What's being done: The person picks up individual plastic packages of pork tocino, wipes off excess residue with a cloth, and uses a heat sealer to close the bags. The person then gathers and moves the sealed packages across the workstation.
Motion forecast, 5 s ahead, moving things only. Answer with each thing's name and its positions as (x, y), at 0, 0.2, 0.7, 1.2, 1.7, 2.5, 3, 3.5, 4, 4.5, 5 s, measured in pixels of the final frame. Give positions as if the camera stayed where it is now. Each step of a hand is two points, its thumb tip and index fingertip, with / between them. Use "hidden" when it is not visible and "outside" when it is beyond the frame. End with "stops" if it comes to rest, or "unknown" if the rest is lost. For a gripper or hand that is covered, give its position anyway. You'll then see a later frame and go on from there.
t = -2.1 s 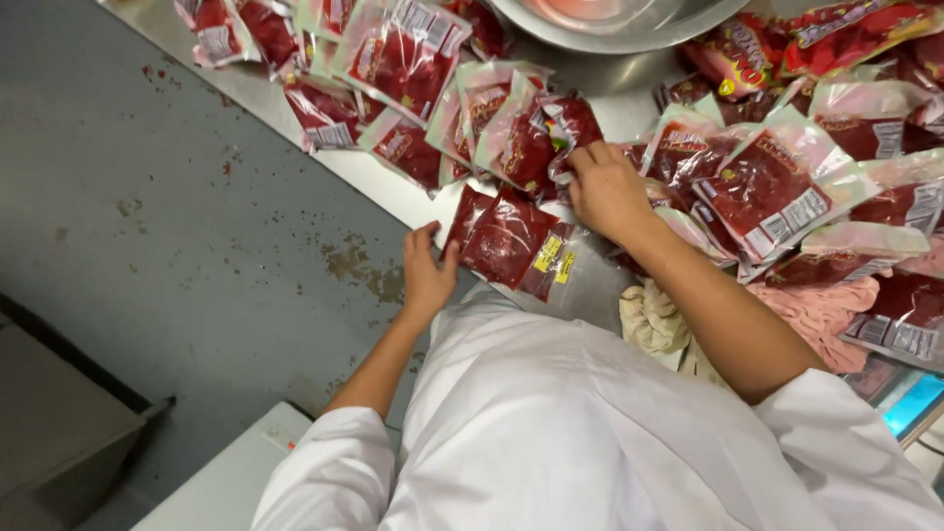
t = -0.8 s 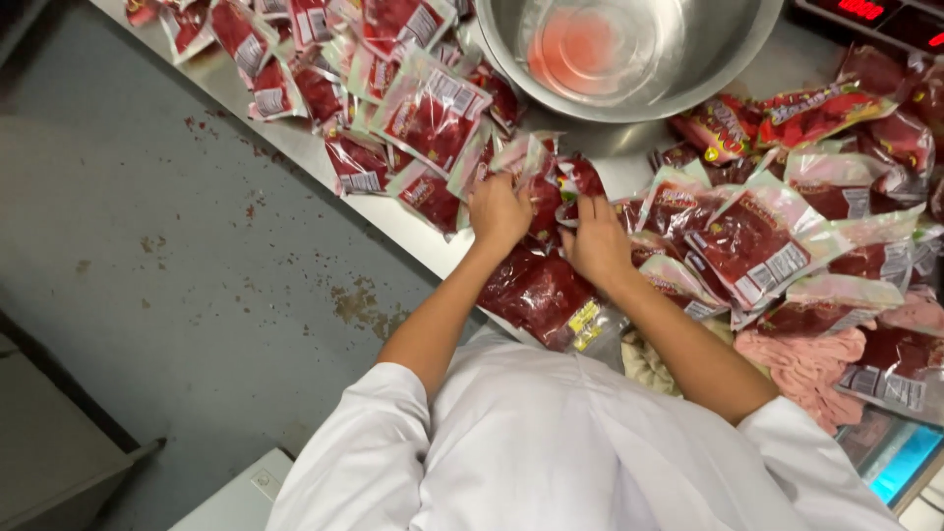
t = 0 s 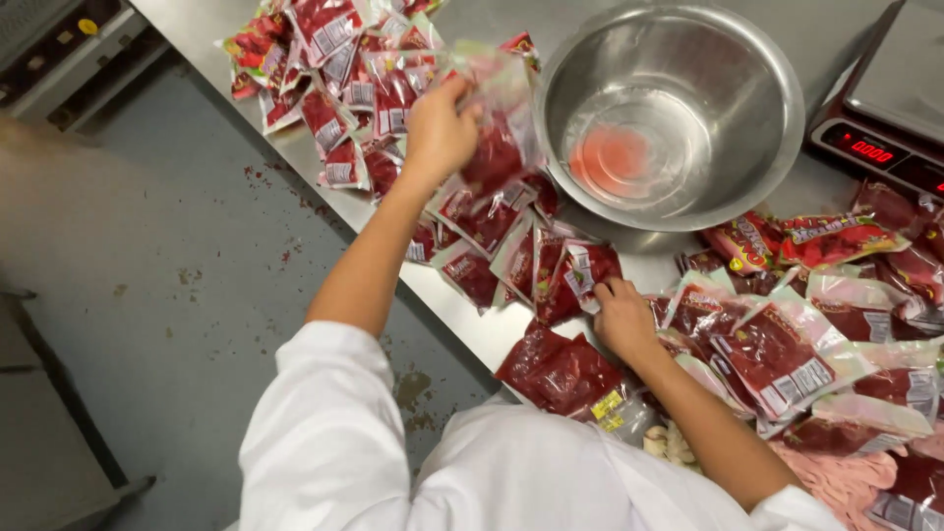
pale-edged tocino packet: (494, 121) (497, 22) (454, 92) (465, 112) (465, 112) (465, 112) (465, 112) (465, 112) (465, 112) (465, 112) hidden
pale-edged tocino packet: (552, 276) (552, 276) (552, 276) (558, 293) (482, 52) hidden hidden hidden hidden hidden hidden
large tocino packet with barcode: (484, 209) (484, 209) (484, 209) (484, 209) (482, 204) (479, 195) (463, 202) (480, 118) (421, 85) (442, 104) (461, 120)
left hand: (474, 112)/(479, 94) (469, 1)/(469, 3) (502, 115)/(507, 119) (542, 274)/(542, 272) (472, 174)/(481, 184) (540, 249)/(550, 223) (520, 218)/(520, 221) (440, 120)/(463, 112) (425, 65)/(436, 64) (474, 105)/(481, 106) (517, 217)/(528, 205)
right hand: (610, 313)/(598, 293) (586, 323)/(593, 284) (595, 299)/(593, 288) (591, 271)/(594, 263) (510, 103)/(511, 76) (587, 306)/(580, 299) (596, 320)/(586, 311) (582, 317)/(573, 308) (574, 314)/(566, 306) (577, 317)/(568, 311) (566, 317)/(558, 311)

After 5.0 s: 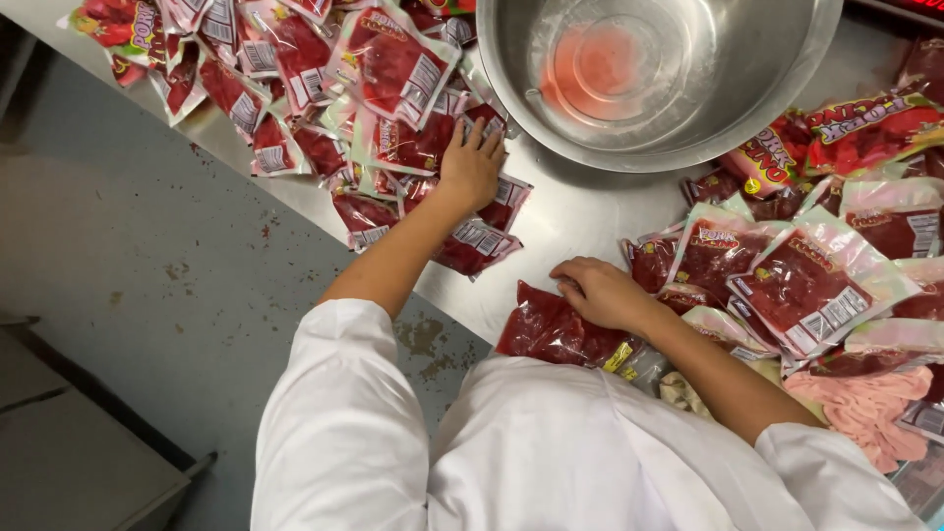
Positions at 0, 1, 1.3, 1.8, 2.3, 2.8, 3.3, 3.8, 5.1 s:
large tocino packet with barcode: (394, 66) (394, 66) (394, 66) (394, 66) (366, 65) (369, 64) (369, 66) (374, 79) (395, 84)
small tocino packet with barcode: (475, 246) (475, 246) (475, 246) (475, 246) (475, 246) (441, 256) (444, 254) (475, 231) (489, 275)
pair of small tocino packets: hidden hidden hidden hidden (484, 189) (455, 210) (456, 214) (584, 211) (588, 191)
left hand: (488, 170)/(500, 149) (487, 173)/(497, 126) (493, 174)/(503, 131) (483, 133)/(482, 125) (418, 133)/(412, 126) (417, 134)/(413, 130) (420, 134)/(416, 130) (412, 137)/(418, 129) (470, 217)/(476, 207)
right hand: (563, 287)/(553, 278) (569, 291)/(561, 282) (567, 292)/(559, 283) (562, 283)/(554, 273) (500, 214)/(510, 171) (447, 256)/(458, 230) (466, 250)/(459, 214) (620, 204)/(626, 216) (529, 244)/(511, 239)

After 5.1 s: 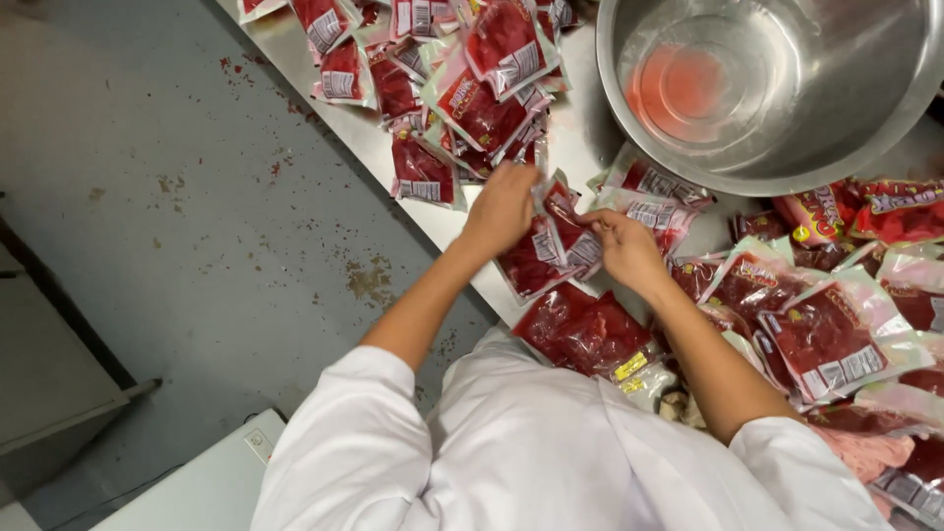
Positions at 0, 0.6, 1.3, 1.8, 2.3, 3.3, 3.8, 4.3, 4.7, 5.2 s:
large tocino packet with barcode: (506, 41) (506, 41) (491, 12) hidden hidden hidden hidden hidden hidden hidden
small tocino packet with barcode: (534, 258) (535, 253) (535, 253) (535, 253) (535, 253) (535, 253) (535, 253) (544, 260) (546, 264) (492, 200)
small dark red tocino packet: (569, 224) (603, 239) (606, 233) (603, 241) (596, 240) (599, 244) (598, 244) (605, 244) (625, 247) (613, 252)
left hand: (532, 197)/(542, 188) (550, 101)/(551, 95) (530, 36)/(559, 30) unknown
right hand: (594, 234)/(575, 225) (626, 249)/(608, 241) (628, 240)/(613, 233) (627, 244)/(609, 239) (622, 246)/(603, 240) (619, 247)/(602, 241) (620, 243)/(604, 237) (628, 248)/(602, 238) (658, 241)/(636, 233) (565, 171)/(563, 138)

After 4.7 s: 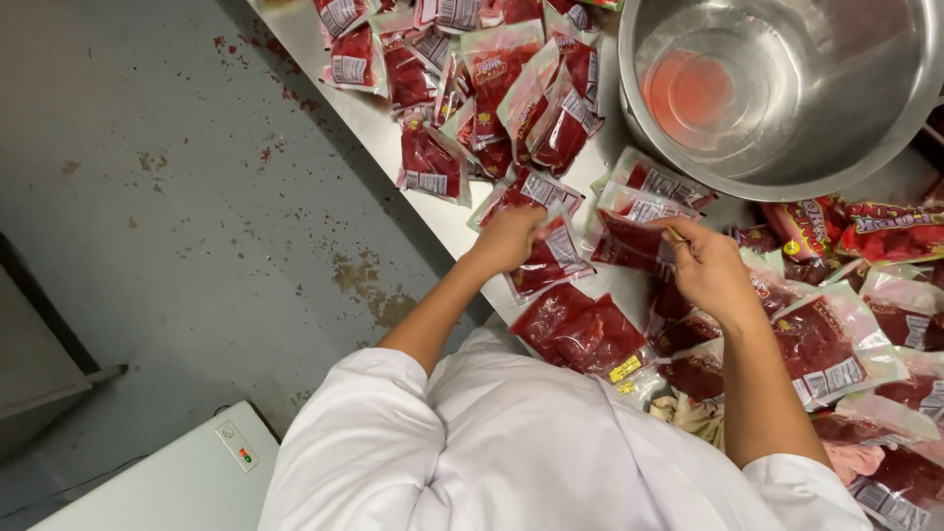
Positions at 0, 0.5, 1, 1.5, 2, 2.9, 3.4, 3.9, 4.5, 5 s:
pink cloth: (853, 460) (853, 460) (853, 460) (853, 460) (853, 460) (853, 460) (853, 460) (851, 480) (814, 484) (823, 475)
small tocino packet with barcode: (549, 258) (502, 189) (490, 187) stops
pair of small tocino packets: (649, 199) (649, 199) (649, 199) (649, 199) (651, 214) (643, 235) stops
left hand: (542, 237)/(543, 227) (494, 173)/(492, 160) (560, 315)/(548, 305) (543, 279)/(538, 249) (491, 267)/(496, 248) (618, 299)/(638, 271) (705, 375)/(732, 354) (780, 474)/(785, 481) (807, 473)/(793, 471) (820, 489)/(794, 469)
right hand: (668, 238)/(647, 229) (583, 162)/(583, 130) (603, 333)/(613, 308) (625, 290)/(630, 262) (652, 212)/(679, 209) (744, 387)/(744, 369) (755, 477)/(772, 462) (836, 498)/(828, 502) (823, 503)/(785, 476) (840, 513)/(783, 489)

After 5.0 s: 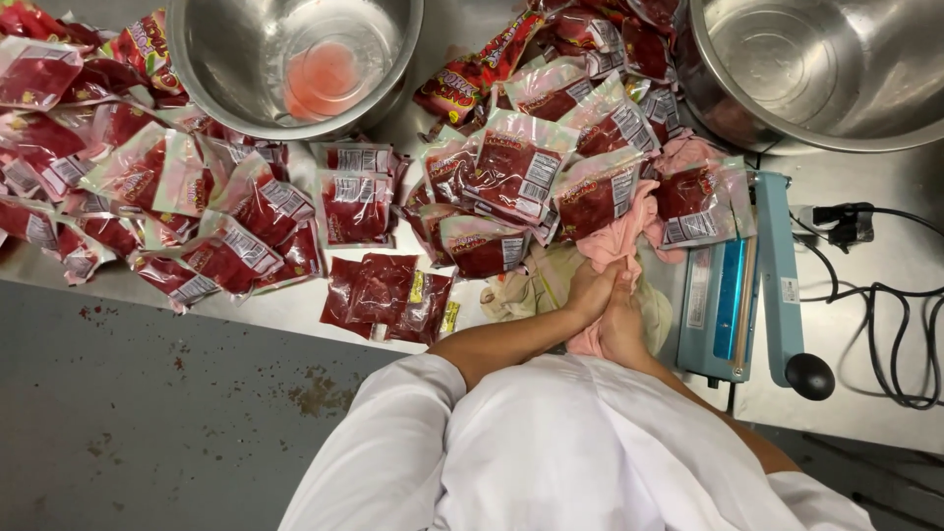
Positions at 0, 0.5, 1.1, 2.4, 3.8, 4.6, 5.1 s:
pink cloth: (614, 251) (613, 261) (627, 249) (618, 250) (612, 278) (623, 291) (623, 291)
left hand: (624, 262)/(617, 263) (618, 255)/(627, 283) (635, 278)/(641, 295) (609, 273)/(607, 283) (496, 261)/(503, 258) (447, 240)/(426, 211) (447, 230)/(447, 228)
right hand: (628, 269)/(609, 286) (648, 262)/(628, 254) (628, 254)/(630, 260) (625, 259)/(623, 263) (627, 256)/(626, 248) (592, 215)/(612, 180) (608, 191)/(616, 170)

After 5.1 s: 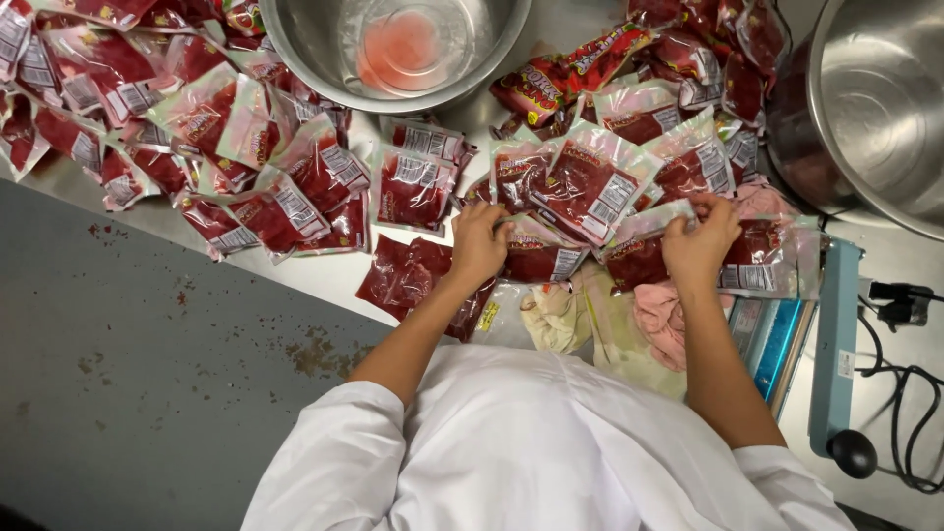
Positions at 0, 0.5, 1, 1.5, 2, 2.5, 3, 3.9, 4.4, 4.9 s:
pink cloth: (661, 322) (661, 322) (661, 322) (661, 322) (661, 322) (661, 322) (661, 322) (670, 294) (676, 278) (659, 306)
long bright red printed packet: (602, 56) (602, 56) outside hidden hidden hidden hidden hidden hidden hidden
bright red printed packet: (531, 91) (531, 91) (534, 79) (533, 77) (538, 96) (524, 94) (550, 95) (525, 104) stops
pale-edged tocino packet: hidden hidden hidden outside (646, 49) (643, 40) (637, 41) hidden hidden hidden
left hand: (510, 229)/(510, 226) (492, 224)/(499, 214) (565, 98)/(570, 88) (572, 76)/(576, 75) (530, 125)/(534, 124) (504, 94)/(506, 95) (530, 139)/(559, 122) (499, 311)/(516, 266) (601, 340)/(625, 316) (595, 288)/(628, 276)
right hand: (681, 221)/(696, 203) (639, 86)/(623, 70) outside outside (647, 58)/(642, 65) (648, 55)/(661, 53) (616, 85)/(616, 82) (643, 280)/(634, 267) (628, 319)/(639, 293) (641, 325)/(661, 325)

